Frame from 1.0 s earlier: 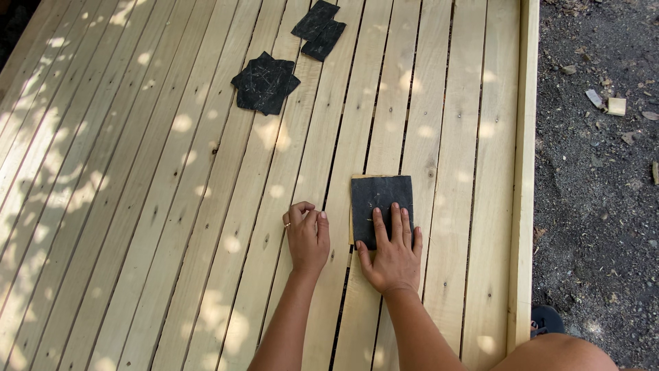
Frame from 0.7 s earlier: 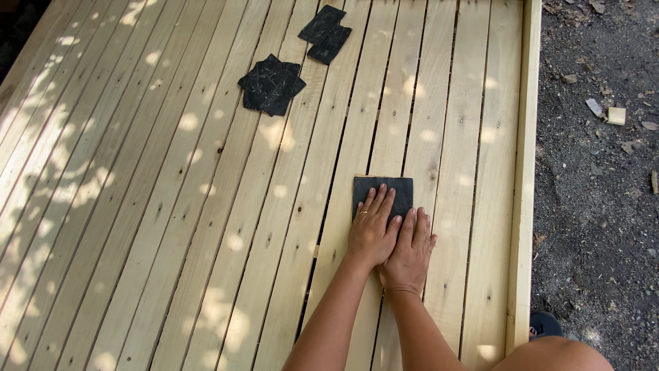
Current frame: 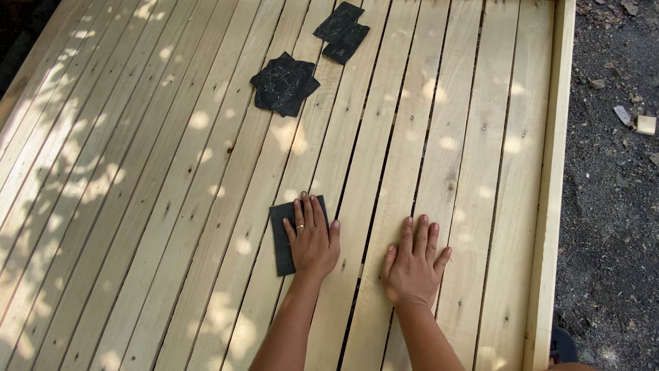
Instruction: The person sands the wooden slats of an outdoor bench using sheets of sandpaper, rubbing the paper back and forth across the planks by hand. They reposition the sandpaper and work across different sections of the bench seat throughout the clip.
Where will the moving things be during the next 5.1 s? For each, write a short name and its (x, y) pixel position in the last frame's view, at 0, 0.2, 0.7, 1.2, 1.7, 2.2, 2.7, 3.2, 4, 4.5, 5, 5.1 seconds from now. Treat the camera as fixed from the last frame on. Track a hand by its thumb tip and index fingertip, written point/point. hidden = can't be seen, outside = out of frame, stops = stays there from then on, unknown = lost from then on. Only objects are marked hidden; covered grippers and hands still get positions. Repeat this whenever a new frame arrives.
folded black sandpaper sheet: (300, 235) (308, 170) (320, 320) (363, 137) (343, 224) (352, 155) (344, 223) (346, 197) (382, 229) (380, 234) (382, 246) (384, 251)
left hand: (336, 221)/(311, 197) (345, 158)/(324, 135) (367, 315)/(346, 276) (403, 130)/(389, 103) (377, 272)/(369, 237) (379, 160)/(374, 135) (374, 246)/(369, 216) (372, 184)/(344, 159) (398, 209)/(379, 188) (392, 218)/(381, 212) (394, 231)/(385, 229) (392, 233)/(383, 231)
right hand: (394, 245)/(411, 218) (396, 249)/(414, 222) (408, 231)/(423, 211) (407, 237)/(424, 212) (444, 224)/(453, 201) (439, 226)/(451, 205) (436, 224)/(448, 203) stops

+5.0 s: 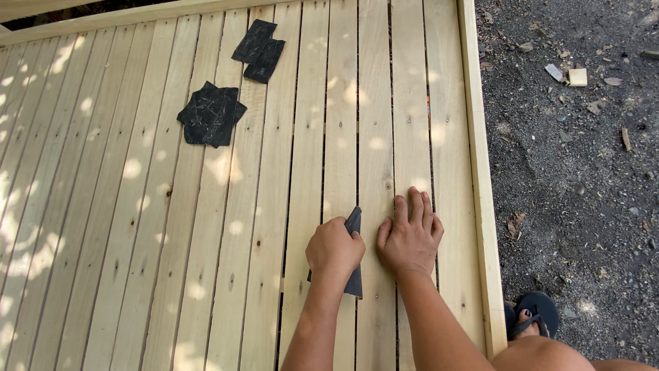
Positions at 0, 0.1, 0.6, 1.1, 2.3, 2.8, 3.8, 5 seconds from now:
folded black sandpaper sheet: (345, 255) (348, 259) (342, 247) (343, 234) (341, 231) (313, 278) (301, 236) (397, 257)
left hand: (353, 237)/(345, 236) (351, 239)/(344, 238) (356, 222)/(345, 231) (354, 215)/(349, 221) (349, 208)/(344, 217) (306, 250)/(302, 261) (338, 234)/(310, 202) (325, 265)/(319, 248)
right hand: (390, 222)/(400, 197) (390, 222)/(399, 197) (389, 222)/(399, 197) (389, 224)/(399, 199) (388, 223)/(397, 198) (389, 222)/(399, 198) (400, 222)/(409, 198) (403, 262)/(407, 248)

